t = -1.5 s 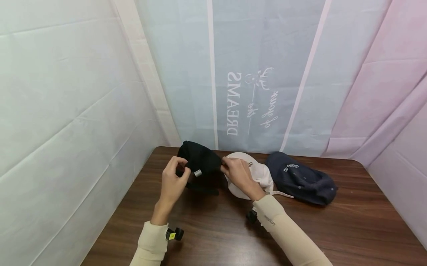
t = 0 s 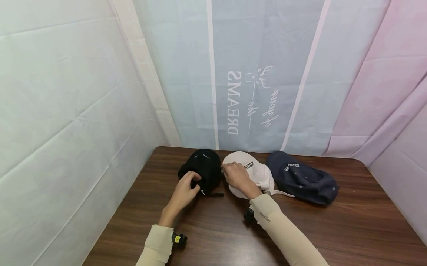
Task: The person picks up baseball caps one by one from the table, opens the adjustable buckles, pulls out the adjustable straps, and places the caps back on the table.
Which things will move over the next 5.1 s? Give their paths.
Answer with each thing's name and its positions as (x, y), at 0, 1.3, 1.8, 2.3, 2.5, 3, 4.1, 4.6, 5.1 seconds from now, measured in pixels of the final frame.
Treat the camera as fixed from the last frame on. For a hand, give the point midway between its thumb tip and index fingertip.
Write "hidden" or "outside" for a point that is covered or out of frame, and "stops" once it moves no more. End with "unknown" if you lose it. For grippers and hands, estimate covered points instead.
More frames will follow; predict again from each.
left hand: (203, 184) (223, 181) (232, 180) (240, 181) (242, 182) (243, 182) (241, 180) (239, 175) (238, 172)
right hand: (225, 171) (256, 168) (273, 172) (279, 179) (279, 184) (277, 186) (274, 184) (274, 180) (274, 176)

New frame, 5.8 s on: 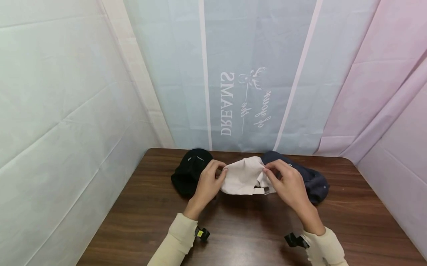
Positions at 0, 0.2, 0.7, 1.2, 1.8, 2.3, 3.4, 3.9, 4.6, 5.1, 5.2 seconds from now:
white Colorado baseball cap: (244, 177) (244, 176) (243, 174) (245, 170) (246, 169) (248, 176) (246, 182) (245, 200) (245, 207) (243, 211) (243, 212)
left hand: (230, 170) (231, 170) (230, 168) (240, 175) (249, 181) (244, 173) (239, 168) (242, 170) (253, 174) stops
right hand: (268, 171) (269, 170) (268, 165) (266, 162) (264, 159) (264, 159) (263, 176) (261, 177) (259, 177) (255, 178) (255, 177)

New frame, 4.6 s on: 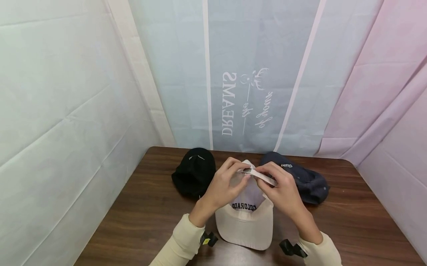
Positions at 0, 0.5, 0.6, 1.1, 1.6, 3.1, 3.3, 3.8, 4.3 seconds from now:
white Colorado baseball cap: (245, 206) (243, 211) (243, 211) (243, 212) (240, 216) (238, 219) stops
right hand: (260, 177) (255, 178) (255, 177) (258, 174) (256, 174) (250, 181) stops

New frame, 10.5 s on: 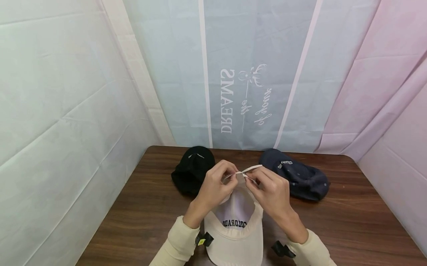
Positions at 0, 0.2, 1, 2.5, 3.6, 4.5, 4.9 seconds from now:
left hand: (238, 176) (237, 176) (229, 177) (242, 176) (241, 176) (235, 174) (235, 174)

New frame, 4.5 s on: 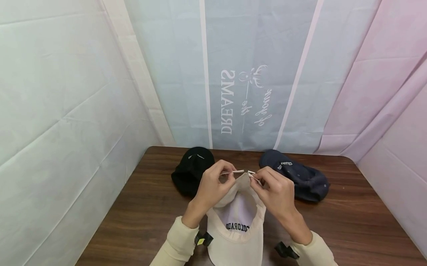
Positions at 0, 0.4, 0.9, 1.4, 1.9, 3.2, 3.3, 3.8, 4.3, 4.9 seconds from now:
white Colorado baseball cap: (237, 224) (238, 224) (237, 222) (237, 221) (237, 221) (233, 221) (232, 221) (230, 215) (228, 210) (227, 207)
left hand: (236, 175) (235, 174) (239, 178) (240, 180) (240, 178) (236, 174) (235, 173) (229, 167) (224, 162) (222, 160)
right hand: (258, 179) (258, 179) (258, 176) (258, 175) (258, 175) (249, 180) (249, 181) (249, 187) (251, 200) (255, 204)

